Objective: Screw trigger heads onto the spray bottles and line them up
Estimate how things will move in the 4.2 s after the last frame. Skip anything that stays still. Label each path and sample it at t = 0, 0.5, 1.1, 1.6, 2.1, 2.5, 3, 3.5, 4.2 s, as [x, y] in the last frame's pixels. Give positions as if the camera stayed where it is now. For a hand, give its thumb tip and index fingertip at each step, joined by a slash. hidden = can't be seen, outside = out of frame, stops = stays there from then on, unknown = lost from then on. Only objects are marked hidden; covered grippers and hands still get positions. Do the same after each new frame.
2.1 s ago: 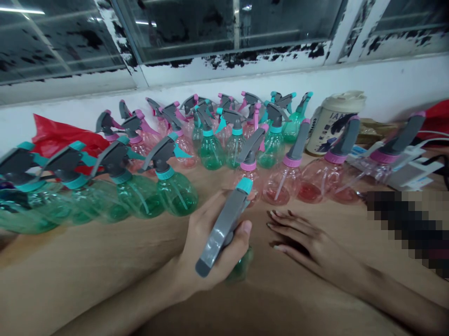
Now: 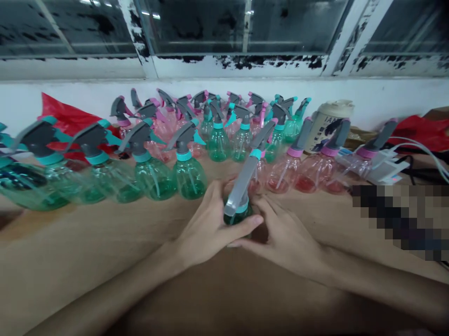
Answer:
green spray bottle: [240, 203] [220, 178] [220, 167] [221, 165] [220, 165] stops
pink spray bottle: [260, 163] [260, 163] [260, 163] [260, 163] [260, 163] [260, 163] [254, 160] [264, 197] [275, 220]
left hand: [255, 218]/[242, 184] [193, 220]/[198, 211] [199, 216]/[205, 209] [203, 208]/[199, 181] [200, 209]/[197, 183] [205, 215]/[202, 194] [222, 233]/[224, 213] [263, 214]/[247, 177] [280, 211]/[290, 196]
right hand: [236, 241]/[242, 202] [220, 198]/[229, 174] [222, 184]/[230, 165] [221, 183]/[231, 166] [219, 182]/[230, 160] [264, 174]/[267, 168] [250, 168]/[261, 154] [268, 220]/[270, 201] [287, 252]/[274, 215]

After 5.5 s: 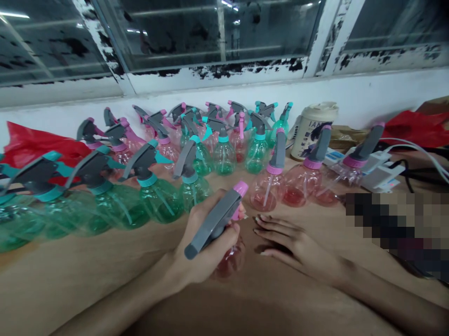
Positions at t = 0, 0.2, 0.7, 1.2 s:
left hand: [233, 222]/[240, 217] [233, 223]/[245, 208] [232, 226]/[249, 210] [229, 227]/[243, 216]

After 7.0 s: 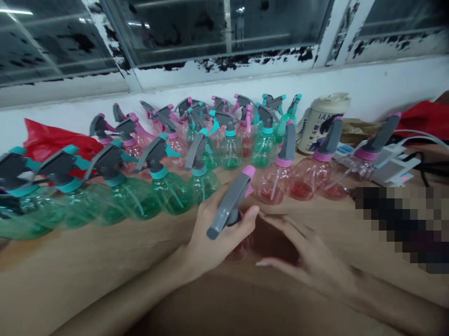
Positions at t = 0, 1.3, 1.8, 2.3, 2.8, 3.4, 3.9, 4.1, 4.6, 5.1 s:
pink spray bottle: [280, 170] [280, 170] [280, 170] [280, 170] [289, 173] [271, 239] [258, 231] [253, 229] stops
right hand: [265, 258]/[259, 216] [229, 194]/[250, 170] [226, 193]/[247, 160] [295, 183]/[300, 164] [277, 188]/[289, 166] [255, 293]/[265, 230] [281, 233]/[275, 207] [279, 230]/[270, 209] [279, 222]/[268, 207] [280, 224]/[269, 209]

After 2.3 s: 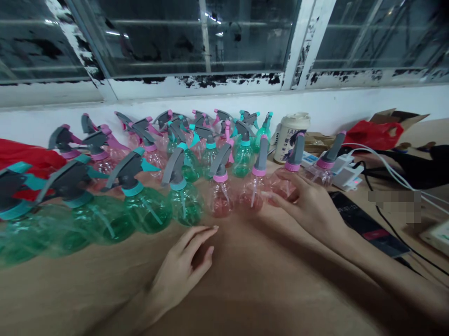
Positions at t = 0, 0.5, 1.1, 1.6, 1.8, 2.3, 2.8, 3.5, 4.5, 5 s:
pink spray bottle: [257, 179] [264, 186] [248, 253] [235, 247] [231, 245] [229, 245] [227, 244] [226, 239] [223, 241] [226, 236]
left hand: [208, 248]/[217, 232] [215, 251]/[221, 244] [270, 247]/[259, 211] unknown
right hand: [271, 194]/[275, 175] [256, 199]/[266, 178] [236, 313]/[246, 242] [263, 244]/[256, 218] [261, 241]/[253, 220] [261, 233]/[250, 218] [262, 234]/[251, 220] [261, 240]/[251, 218] stops

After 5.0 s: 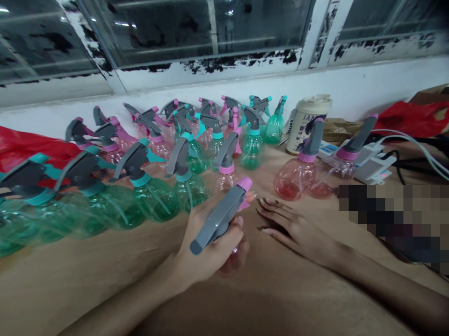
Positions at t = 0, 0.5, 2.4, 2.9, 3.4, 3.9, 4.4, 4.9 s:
pink spray bottle: [226, 231] [225, 232] [223, 232] [225, 231] [224, 230] [224, 231] [225, 232] [235, 235]
left hand: [233, 219]/[243, 222] [231, 224]/[248, 215] [234, 220]/[241, 219] [234, 219]/[241, 222] [233, 218]/[247, 220] [234, 218]/[245, 214] [236, 218]/[241, 219] [257, 223]/[254, 195]
right hand: [268, 232]/[257, 211] [268, 232]/[257, 211] [268, 232]/[258, 211] [268, 233]/[258, 212] [268, 233]/[258, 211] [268, 233]/[258, 211] [268, 233]/[257, 212] [258, 285]/[249, 225]

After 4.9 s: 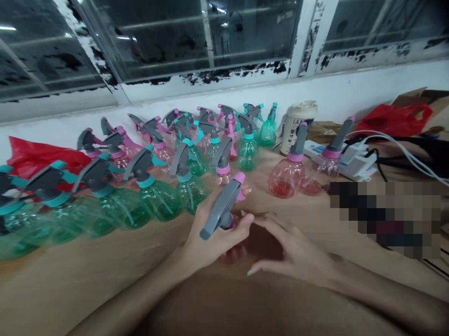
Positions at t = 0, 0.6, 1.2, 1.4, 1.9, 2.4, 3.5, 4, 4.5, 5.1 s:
pink spray bottle: [228, 221] [262, 213] [261, 176] [259, 173] [258, 169] stops
round pink spray bottle: [291, 166] [291, 166] [291, 166] [291, 166] [291, 166] [292, 164] [268, 221] [213, 242] [208, 229] [213, 224]
left hand: [250, 215]/[247, 191] [263, 228]/[250, 187] [225, 230]/[229, 226] [226, 231]/[229, 227] [225, 232]/[229, 228] [225, 232]/[230, 227] [286, 233]/[273, 187] [218, 224]/[219, 219] [217, 214]/[228, 206] [221, 212]/[231, 207]
right hand: [253, 271]/[244, 219] [264, 242]/[266, 213] [262, 193]/[265, 173] [261, 186]/[266, 172] [266, 185]/[271, 167] [293, 170]/[303, 150] [261, 251]/[272, 219] [211, 304]/[220, 239] [257, 247]/[247, 225] [254, 246]/[243, 226]

